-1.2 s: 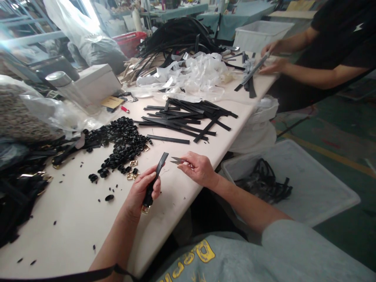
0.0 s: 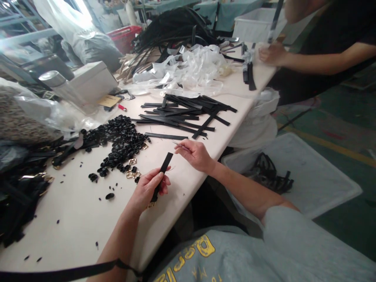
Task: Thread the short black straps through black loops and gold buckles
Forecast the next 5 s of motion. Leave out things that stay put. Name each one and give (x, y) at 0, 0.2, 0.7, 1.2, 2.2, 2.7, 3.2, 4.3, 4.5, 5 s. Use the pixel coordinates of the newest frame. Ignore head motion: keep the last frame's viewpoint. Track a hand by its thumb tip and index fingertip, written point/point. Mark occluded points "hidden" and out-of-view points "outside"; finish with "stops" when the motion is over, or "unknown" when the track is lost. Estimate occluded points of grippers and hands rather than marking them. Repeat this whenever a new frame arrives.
black strap with gold buckle: (161, 175) (157, 176) (155, 176) (154, 177) (156, 172) (157, 171) (157, 170) (157, 170) (156, 170) (147, 175)
pink-handled thread snips: (183, 146) (178, 153) (169, 161) (168, 163) (171, 160) (173, 160) (173, 161) (171, 161) (170, 161) (174, 141)
left hand: (164, 172)/(170, 168) (161, 171)/(167, 166) (160, 170)/(163, 170) (159, 170)/(162, 172) (158, 169)/(160, 160) (161, 169)/(160, 160) (162, 170)/(160, 163) stops
right hand: (177, 149)/(176, 150) (178, 154)/(180, 158) (165, 167)/(173, 164) (164, 170)/(171, 166) (166, 165)/(174, 162) (169, 165)/(176, 163) (169, 165)/(176, 163) (167, 168)/(173, 163) (167, 166)/(173, 163) (170, 144)/(175, 147)

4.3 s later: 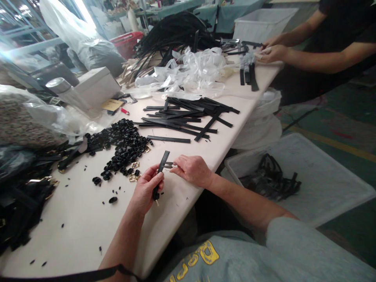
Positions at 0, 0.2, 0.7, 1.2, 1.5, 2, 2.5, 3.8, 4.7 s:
black strap with gold buckle: (159, 174) (159, 174) (149, 179) (147, 176) (131, 180) outside hidden hidden hidden
pink-handled thread snips: (174, 164) (173, 165) (177, 144) (160, 136) (150, 131) stops
short black strap: hidden hidden hidden hidden hidden hidden hidden (168, 121) (133, 158)
left hand: (165, 174)/(163, 167) (164, 174)/(163, 167) (159, 174)/(163, 169) (156, 174)/(165, 173) (142, 178)/(153, 171) outside/(27, 243) outside (116, 170)/(121, 164) (112, 164)/(111, 160)
right hand: (169, 172)/(176, 166) (169, 170)/(175, 167) (173, 148)/(178, 151) (125, 134)/(123, 128) (154, 130)/(151, 126) (159, 129)/(162, 121) (160, 128)/(160, 125) (172, 121)/(168, 122) (138, 154)/(135, 152)

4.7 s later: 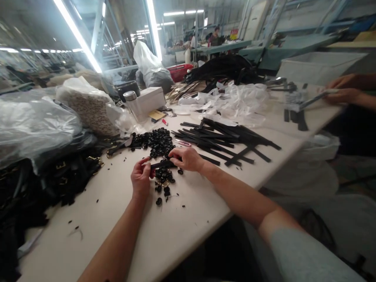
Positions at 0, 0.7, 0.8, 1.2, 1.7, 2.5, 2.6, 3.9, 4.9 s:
short black strap: (166, 164) (167, 166) (167, 165) (171, 150) (169, 164) (167, 164) (168, 164) (169, 153) (166, 166)
small black loop: (149, 166) (154, 168) (154, 166) (160, 167) (156, 165) (156, 167) (156, 166) hidden (157, 168)
left hand: (150, 163)/(148, 160) (155, 163)/(152, 157) (154, 163)/(151, 157) (159, 168)/(154, 162) (155, 165)/(154, 161) (156, 163)/(152, 156) (156, 163)/(152, 156) (153, 165)/(155, 161) (157, 163)/(152, 155)
right hand: (171, 162)/(169, 159) (165, 167)/(165, 165) (165, 166)/(165, 163) (170, 151)/(167, 155) (174, 162)/(180, 168) (166, 167)/(166, 163) (166, 167)/(166, 163) (178, 148)/(171, 144) (165, 169)/(165, 166)

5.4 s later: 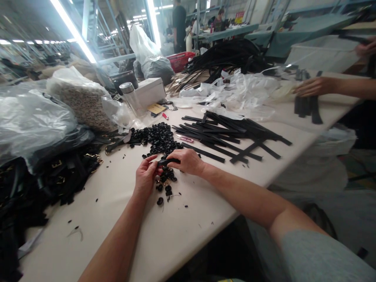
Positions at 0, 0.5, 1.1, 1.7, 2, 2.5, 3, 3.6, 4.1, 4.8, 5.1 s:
short black strap: (170, 161) (169, 163) (171, 162) (187, 139) (186, 138) (181, 137) (178, 142) (179, 143) (204, 120) (190, 134) (183, 138)
small black loop: hidden hidden hidden hidden hidden hidden (170, 141) (173, 139) (174, 142) (175, 145) (176, 147)
bunch of small black loops: (162, 138) (162, 138) (162, 138) (162, 138) (162, 140) (171, 174) (174, 172) stops
left hand: (158, 162)/(157, 157) (158, 161)/(156, 154) (161, 165)/(161, 164) (155, 153)/(156, 144) (161, 135)/(160, 130) (173, 159)/(175, 154) (172, 138)/(169, 139) (172, 137)/(170, 134) (154, 142)/(152, 142) (182, 150)/(183, 148) (178, 151)/(176, 148)
right hand: (167, 164)/(167, 160) (167, 165)/(169, 162) (170, 160)/(173, 160) (186, 137)/(186, 138) (185, 138)/(186, 139) (184, 139)/(183, 139) (179, 145)/(178, 142) (179, 145)/(179, 144) (207, 122)/(206, 125) (191, 134)/(192, 136) (185, 139)/(185, 139)

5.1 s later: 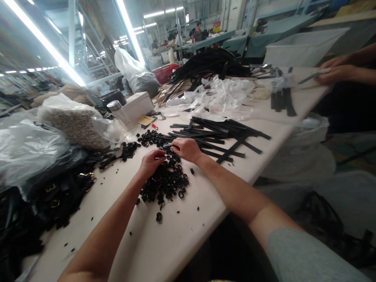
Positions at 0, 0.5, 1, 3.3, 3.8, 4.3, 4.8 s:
short black strap: (170, 146) (155, 167) (155, 168) (153, 179) (156, 174) (154, 170) (180, 134)
small black loop: (164, 155) (147, 169) (147, 170) hidden hidden hidden hidden
left hand: (166, 159)/(165, 156) (143, 172)/(140, 171) (144, 170)/(144, 170) unknown
right hand: (172, 147)/(172, 147) (156, 171)/(156, 168) (156, 169)/(155, 168) (162, 173)/(154, 174) (160, 162)/(156, 166) (155, 177)/(153, 168) (179, 134)/(182, 135)

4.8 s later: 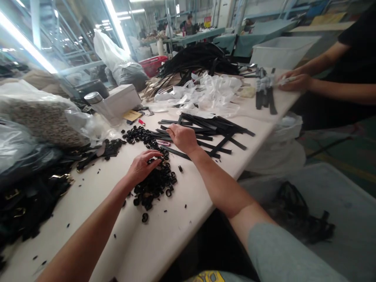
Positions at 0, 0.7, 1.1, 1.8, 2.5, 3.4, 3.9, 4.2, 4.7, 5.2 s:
short black strap: (168, 129) (162, 136) (160, 140) (160, 142) (158, 142) (158, 144) (156, 147) (150, 156) stops
bunch of small black loops: (154, 183) (143, 183) (148, 185) stops
gold buckle: hidden hidden (140, 190) (139, 181) (140, 184) (137, 185) (132, 164) (130, 169) (143, 164) (146, 164)
left hand: (159, 159)/(160, 156) (148, 203)/(154, 193) (130, 199)/(133, 199) (134, 178)/(136, 178) (135, 183)/(137, 180) (133, 184)/(132, 182) (133, 163)/(129, 164) (133, 168)/(128, 168) (141, 163)/(139, 166) (145, 164)/(144, 161)
right hand: (167, 129)/(170, 131) (164, 138)/(164, 139) (162, 140)/(162, 142) (160, 143)/(161, 144) (158, 145)/(160, 147) (158, 146)/(160, 148) (157, 149)/(159, 152) (152, 156)/(154, 158) (143, 163)/(145, 163) (146, 159)/(149, 161)

